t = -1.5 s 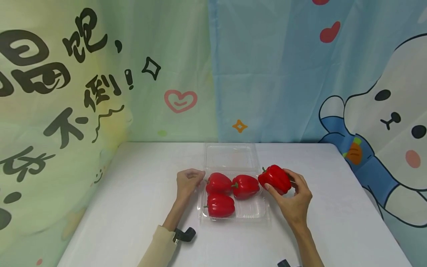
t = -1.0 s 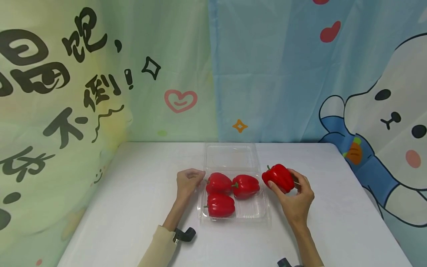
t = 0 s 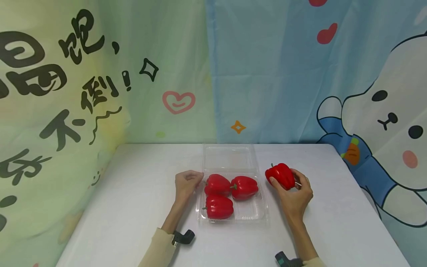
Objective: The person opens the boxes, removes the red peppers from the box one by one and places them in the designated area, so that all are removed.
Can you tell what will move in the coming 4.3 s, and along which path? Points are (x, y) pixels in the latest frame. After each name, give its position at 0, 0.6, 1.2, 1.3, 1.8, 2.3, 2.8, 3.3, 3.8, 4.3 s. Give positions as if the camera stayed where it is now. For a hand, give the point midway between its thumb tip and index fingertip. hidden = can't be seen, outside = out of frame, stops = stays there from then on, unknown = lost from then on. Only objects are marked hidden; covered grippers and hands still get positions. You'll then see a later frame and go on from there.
red bell pepper: (280, 176) (280, 170) (282, 168) (281, 167) (281, 165) (279, 163) stops
right hand: (289, 173) (288, 167) (289, 165) (290, 164) (289, 161) (288, 159) (287, 160) stops

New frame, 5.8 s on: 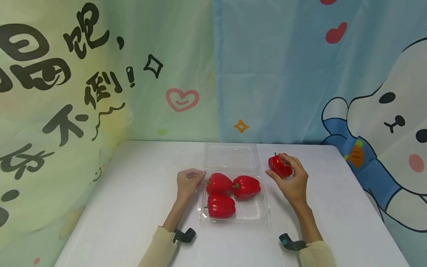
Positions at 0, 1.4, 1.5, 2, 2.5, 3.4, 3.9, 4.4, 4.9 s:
right hand: (280, 162) (256, 180) (256, 181) (255, 182) (254, 183) (253, 184) (253, 184) (253, 182) (254, 179)

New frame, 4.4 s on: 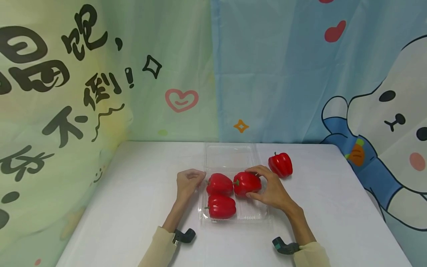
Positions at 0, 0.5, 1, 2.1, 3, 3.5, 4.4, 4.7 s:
red bell pepper: (248, 183) (248, 180) (249, 179) (253, 177) (257, 175) (259, 175) (261, 174) (263, 173)
right hand: (253, 182) (254, 179) (254, 178) (258, 175) (262, 173) (264, 172) (267, 171) (269, 170)

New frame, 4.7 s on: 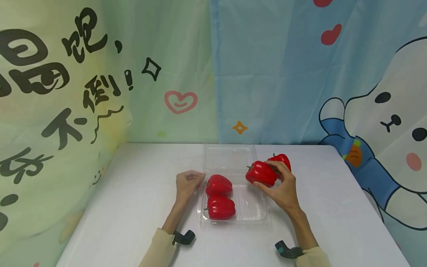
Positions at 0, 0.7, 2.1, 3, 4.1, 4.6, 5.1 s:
red bell pepper: (262, 174) (263, 174) (267, 173) (270, 172) (281, 170) (287, 169) (289, 170)
right hand: (267, 171) (269, 170) (273, 169) (277, 168) (288, 166) (293, 166) (295, 165)

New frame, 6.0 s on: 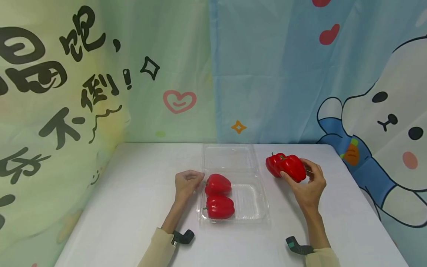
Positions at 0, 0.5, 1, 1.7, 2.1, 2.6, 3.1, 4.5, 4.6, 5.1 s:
red bell pepper: (292, 168) (296, 168) (299, 168) (302, 167) (303, 166) (305, 166) (305, 166) (303, 163) stops
right hand: (298, 164) (302, 163) (305, 163) (309, 161) stops

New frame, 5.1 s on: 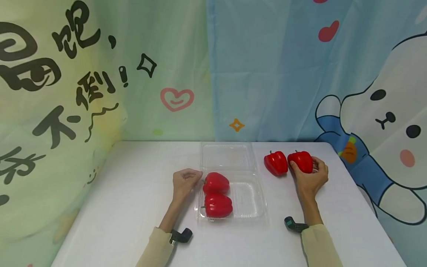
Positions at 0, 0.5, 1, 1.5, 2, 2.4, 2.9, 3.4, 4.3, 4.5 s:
right hand: (309, 157) (309, 158) (309, 159) (307, 160) (308, 161) (311, 163) (314, 161) (310, 161) (289, 166) (286, 168)

